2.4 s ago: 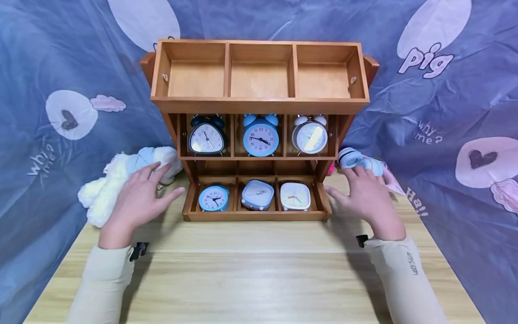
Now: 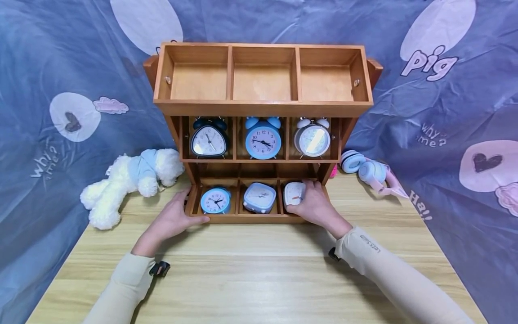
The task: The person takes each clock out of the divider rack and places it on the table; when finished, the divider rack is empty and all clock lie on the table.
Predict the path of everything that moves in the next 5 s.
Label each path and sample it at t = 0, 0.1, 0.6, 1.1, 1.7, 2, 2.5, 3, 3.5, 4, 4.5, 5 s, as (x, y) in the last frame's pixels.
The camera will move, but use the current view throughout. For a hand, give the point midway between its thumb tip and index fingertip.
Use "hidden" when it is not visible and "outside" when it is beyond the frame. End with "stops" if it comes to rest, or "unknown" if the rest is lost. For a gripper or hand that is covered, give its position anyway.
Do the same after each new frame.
white square alarm clock: (297, 194) (297, 195) (304, 191) (318, 191) (345, 192) (349, 196) (349, 200) stops
right hand: (302, 194) (303, 194) (310, 189) (325, 190) (353, 190) (357, 194) (357, 199) (355, 201) (355, 201) (356, 201) (353, 194) (334, 192)

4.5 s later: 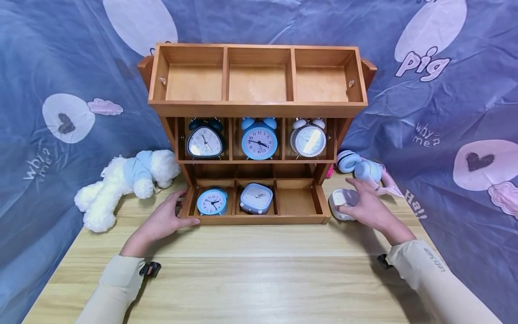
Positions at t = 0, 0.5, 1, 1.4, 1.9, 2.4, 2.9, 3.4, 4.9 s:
right hand: (349, 193) (330, 192) (313, 190) (294, 192) (277, 192) (265, 191) (257, 191) stops

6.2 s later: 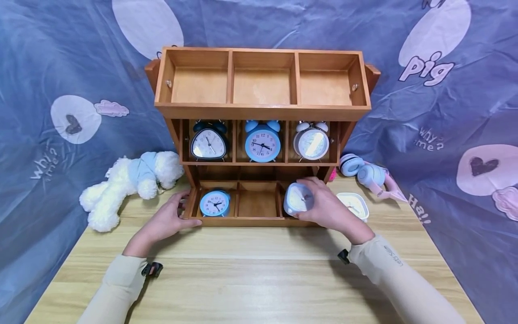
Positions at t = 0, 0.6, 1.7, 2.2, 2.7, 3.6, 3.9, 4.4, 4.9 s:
lavender-blue square alarm clock: (299, 200) (329, 201) (386, 211) (393, 213) (389, 215) stops
right hand: (301, 199) (333, 201) (389, 214) (395, 215) (390, 216) (388, 214) (386, 212) (368, 207) (343, 206)

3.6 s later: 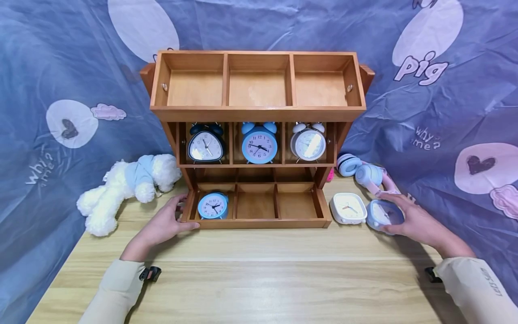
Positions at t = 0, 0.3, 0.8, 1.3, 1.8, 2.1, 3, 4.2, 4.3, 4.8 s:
right hand: (386, 213) (383, 211) (366, 206) (341, 206) (317, 204) (296, 201) (238, 210) (209, 204) stops

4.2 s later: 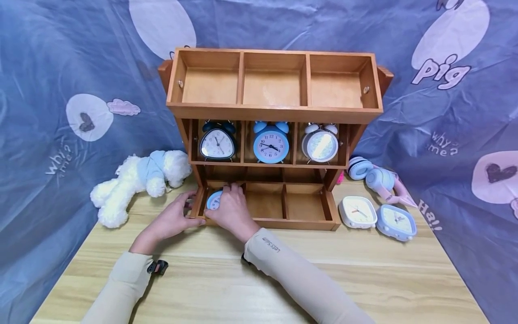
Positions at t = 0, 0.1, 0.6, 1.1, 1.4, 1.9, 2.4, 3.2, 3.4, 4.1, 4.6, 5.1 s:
small round light-blue alarm clock: (219, 202) (219, 203) (218, 203) (218, 200) (218, 198) (218, 195) (216, 198) (218, 217) (219, 221) (211, 242) stops
right hand: (218, 202) (218, 203) (218, 203) (218, 203) (217, 200) (218, 197) (216, 201) (217, 220) (217, 224) (211, 245) stops

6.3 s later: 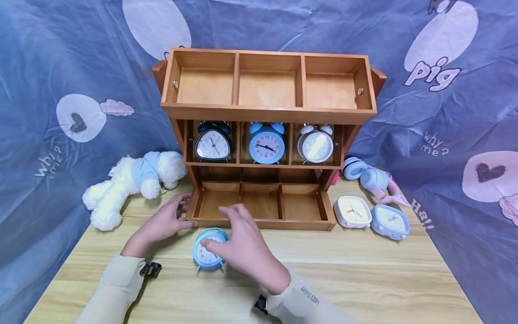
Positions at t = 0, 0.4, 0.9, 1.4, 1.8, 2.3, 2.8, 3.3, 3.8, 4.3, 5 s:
white twin-bell alarm clock: (316, 145) (316, 145) (316, 145) (316, 145) (316, 145) (315, 145) (315, 145) (317, 145) (315, 152) (308, 165) (287, 195)
right hand: (213, 226) (239, 202) (292, 165) (326, 150) (327, 150) (323, 148) (323, 147) (324, 147) (324, 155) (317, 168) (294, 199)

